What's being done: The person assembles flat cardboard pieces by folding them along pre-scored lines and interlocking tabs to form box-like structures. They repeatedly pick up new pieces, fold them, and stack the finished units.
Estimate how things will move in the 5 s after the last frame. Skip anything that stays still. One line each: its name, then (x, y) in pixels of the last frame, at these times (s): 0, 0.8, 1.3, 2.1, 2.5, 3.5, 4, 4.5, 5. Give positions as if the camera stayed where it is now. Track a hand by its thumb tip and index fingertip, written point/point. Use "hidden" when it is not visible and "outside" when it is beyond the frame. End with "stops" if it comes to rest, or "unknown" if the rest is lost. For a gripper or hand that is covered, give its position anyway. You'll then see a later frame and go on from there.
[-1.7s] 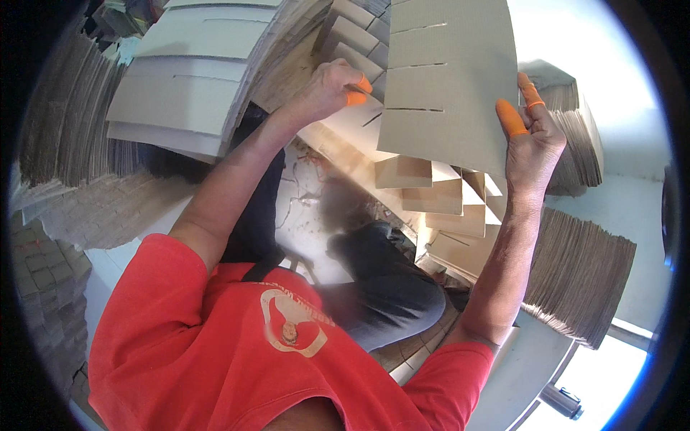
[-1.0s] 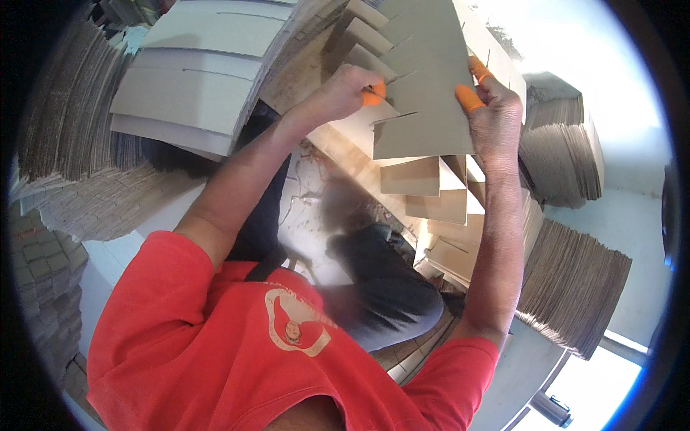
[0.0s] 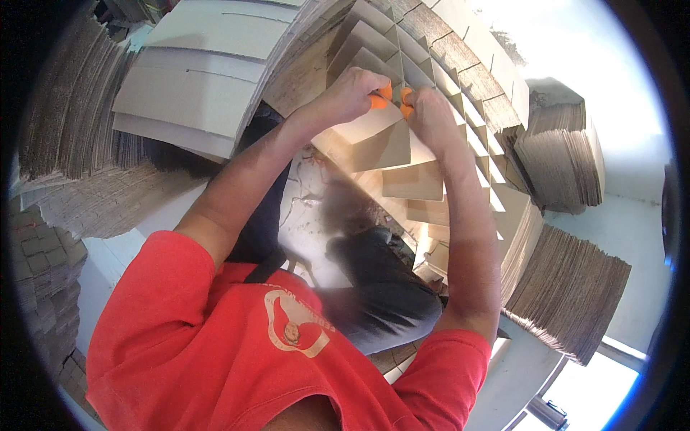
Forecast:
cardboard divider grid: (420, 145) (422, 166) (586, 178) hidden hidden hidden hidden hidden hidden
slotted cardboard sheet: hidden (492, 243) (492, 243) (491, 236) (580, 249) (540, 174) (552, 172) (548, 166) (541, 157)
long slotted cardboard strip: hidden hidden hidden (475, 45) (485, 46) (481, 49) (467, 66) (463, 145) (466, 130)
left hand: (377, 99)/(386, 92) (400, 99)/(434, 104) (552, 59)/(555, 67) outside (484, 63)/(497, 45) (500, 82)/(507, 83) (475, 120)/(483, 117) (481, 173)/(512, 147) (495, 68)/(494, 69)
right hand: (411, 113)/(407, 106) (442, 184)/(476, 172) (557, 242)/(584, 249) (499, 266)/(504, 270) (536, 267)/(540, 265) (513, 202)/(517, 189) (514, 200)/(511, 193) (496, 200)/(496, 193) (495, 191)/(497, 174)

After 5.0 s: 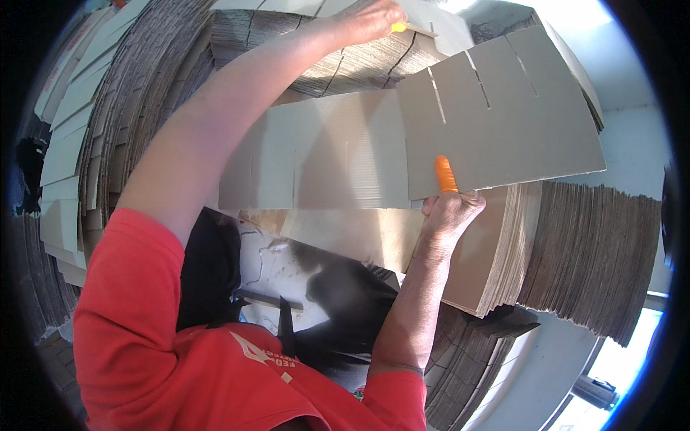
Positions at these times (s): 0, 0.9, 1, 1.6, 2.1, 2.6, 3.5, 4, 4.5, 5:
slotted cardboard sheet: (498, 116) (484, 129) (484, 129) (480, 122) (488, 125) (478, 124) (471, 130) (500, 161) (499, 326) (398, 207)
long slotted cardboard strip: (345, 11) (296, 127) (302, 133) hidden hidden hidden hidden hidden (317, 220) (317, 220)
long slotted cardboard strip: hidden hidden hidden (343, 19) (313, 40) (307, 72) (232, 233) stops
long slotted cardboard strip: hidden hidden hidden hidden hidden hidden (323, 14) (333, 42) (331, 147) (274, 173)
left hand: (396, 23)/(396, 24) (378, 195)/(387, 182) (379, 202)/(390, 184) (380, 31)/(382, 31) (393, 55)/(393, 46) (395, 138)/(404, 128) (393, 29)/(407, 8) (422, 77)/(436, 67) (418, 134)/(423, 135) (336, 120)/(346, 83)
right hand: (449, 187)/(444, 164) (457, 200)/(453, 192) (455, 200)/(451, 192) (449, 202)/(446, 190) (460, 202)/(451, 186) (457, 203)/(456, 192) (455, 208)/(454, 176) (459, 186)/(467, 174) (458, 175)/(500, 138) (412, 121)/(412, 97)

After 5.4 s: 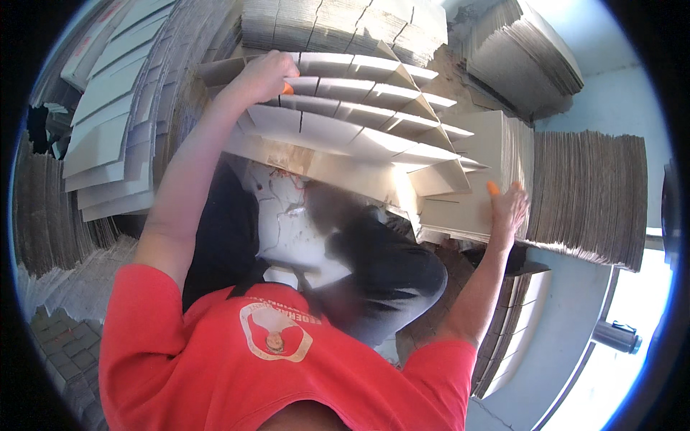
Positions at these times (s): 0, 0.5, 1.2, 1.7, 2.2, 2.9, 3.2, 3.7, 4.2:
long slotted cardboard strip: (345, 138) (345, 138) (363, 152) (350, 151) (331, 140) stops
long slotted cardboard strip: (329, 65) (313, 66) (313, 66) (313, 66) (302, 58) (279, 52) (276, 47) (332, 59) (233, 50)
slotted cardboard sheet: (474, 183) (475, 190) (520, 116) (457, 107) (435, 97) (410, 93) (412, 101) (396, 165) (396, 165)
slotted cardboard sheet: hidden hidden hidden hidden hidden hidden hidden (472, 182) (515, 161)
cardboard divider grid: (350, 110) (355, 110) (342, 108) (327, 102) (323, 106) (328, 102) (330, 100) (359, 115) (363, 117)
left hand: (289, 87)/(293, 76) (321, 78)/(326, 60) (348, 128)/(348, 129) (350, 139)/(350, 138) (334, 46)/(332, 32) (327, 50)/(330, 39) (327, 47)/(329, 35) (342, 28)/(339, 13) (315, 92)/(316, 72)
right hand: (497, 187)/(514, 181) (495, 194)/(504, 196) (571, 163)/(579, 151) (519, 126)/(525, 101) (500, 112)/(499, 84) (459, 113)/(453, 88) (448, 113)/(439, 93) (491, 146)/(499, 135) (524, 187)/(535, 188)

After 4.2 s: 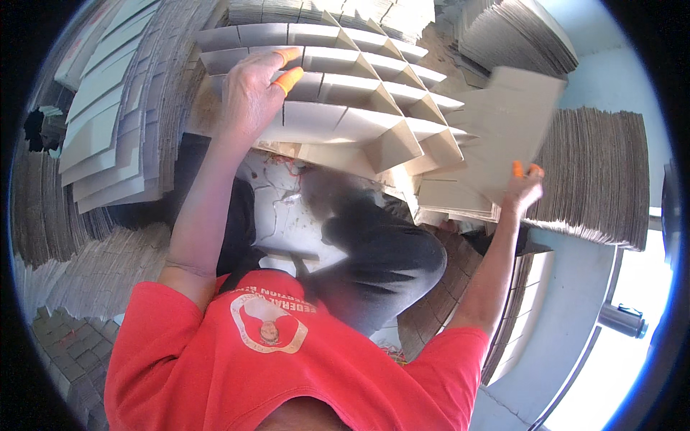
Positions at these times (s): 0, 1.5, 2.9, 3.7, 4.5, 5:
long slotted cardboard strip: (323, 123) (287, 122) (283, 128) (275, 126) stops
slotted cardboard sheet: (509, 135) (327, 95) (341, 150) (341, 150) hidden hidden
slotted cardboard sheet: hidden hidden (319, 37) (279, 43) (273, 53) (282, 111)
cardboard divider grid: (345, 92) (311, 86) (277, 91) (267, 91) (263, 86) (290, 73)
left hand: (296, 71)/(295, 51) (319, 114)/(319, 110) (267, 112)/(269, 104) (271, 109)/(275, 104) (276, 118)/(275, 113) (268, 109)/(271, 96)
right hand: (519, 162)/(532, 162) (368, 80)/(360, 64) (386, 35)/(392, 21) (336, 40)/(335, 20) (326, 69)/(328, 61) (296, 90)/(294, 89)

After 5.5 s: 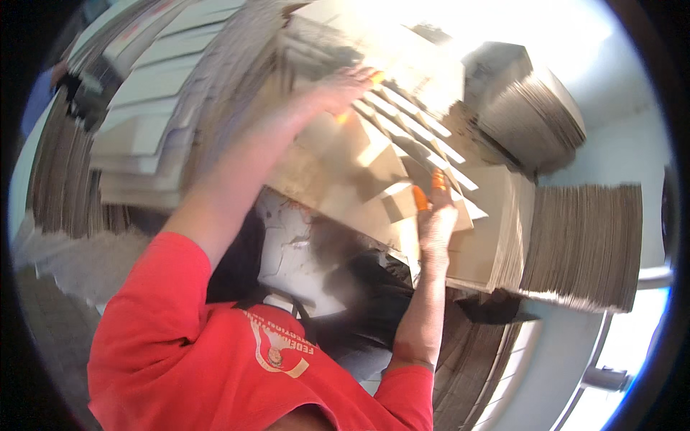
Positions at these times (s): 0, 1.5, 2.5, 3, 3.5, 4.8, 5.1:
slotted cardboard sheet: hidden (477, 230) (476, 226) (572, 229) (431, 144) (499, 177) (504, 175)
long slotted cardboard strip: hidden hidden hidden (399, 47) (344, 24) (375, 55) (371, 71)
left hand: (340, 100)/(381, 72) outside (300, 6)/outside (424, 77)/(435, 57) (383, 53)/(387, 38) (412, 83)/(422, 74) (405, 98)/(420, 87)
right hand: (418, 189)/(435, 174) (498, 248)/(501, 247) (501, 235)/(505, 236) (524, 248)/(515, 258) (425, 197)/(431, 197) (471, 201)/(465, 204) (473, 198)/(471, 199)

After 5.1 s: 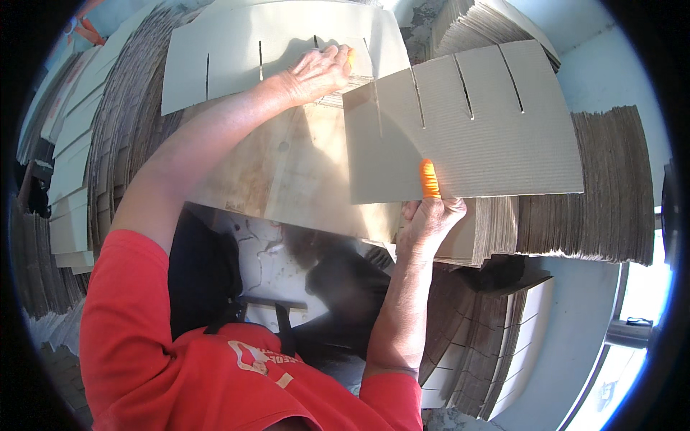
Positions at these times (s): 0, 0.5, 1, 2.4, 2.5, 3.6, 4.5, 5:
slotted cardboard sheet: (464, 129) (466, 127) (476, 115) (451, 99) (451, 98) (423, 95) (438, 104) (430, 96)
long slotted cardboard strip: (280, 54) (293, 71) (280, 131) (287, 172) stops
long slotted cardboard strip: hidden hidden hidden hidden hidden (288, 21) (277, 58) (280, 103)
left hand: (329, 71)/(344, 53) (330, 105)/(352, 84) (340, 185)/(357, 165) (351, 121)/(348, 111) (350, 122)/(346, 112) (321, 34)/(326, 34) (348, 74)/(351, 67) (360, 148)/(355, 142)
right hand: (428, 167)/(426, 169) (430, 163)/(426, 166) (418, 169)/(418, 157) (404, 156)/(397, 148) (403, 155)/(398, 155) (409, 184)/(398, 160) (413, 187)/(406, 169) (412, 165)/(415, 162)

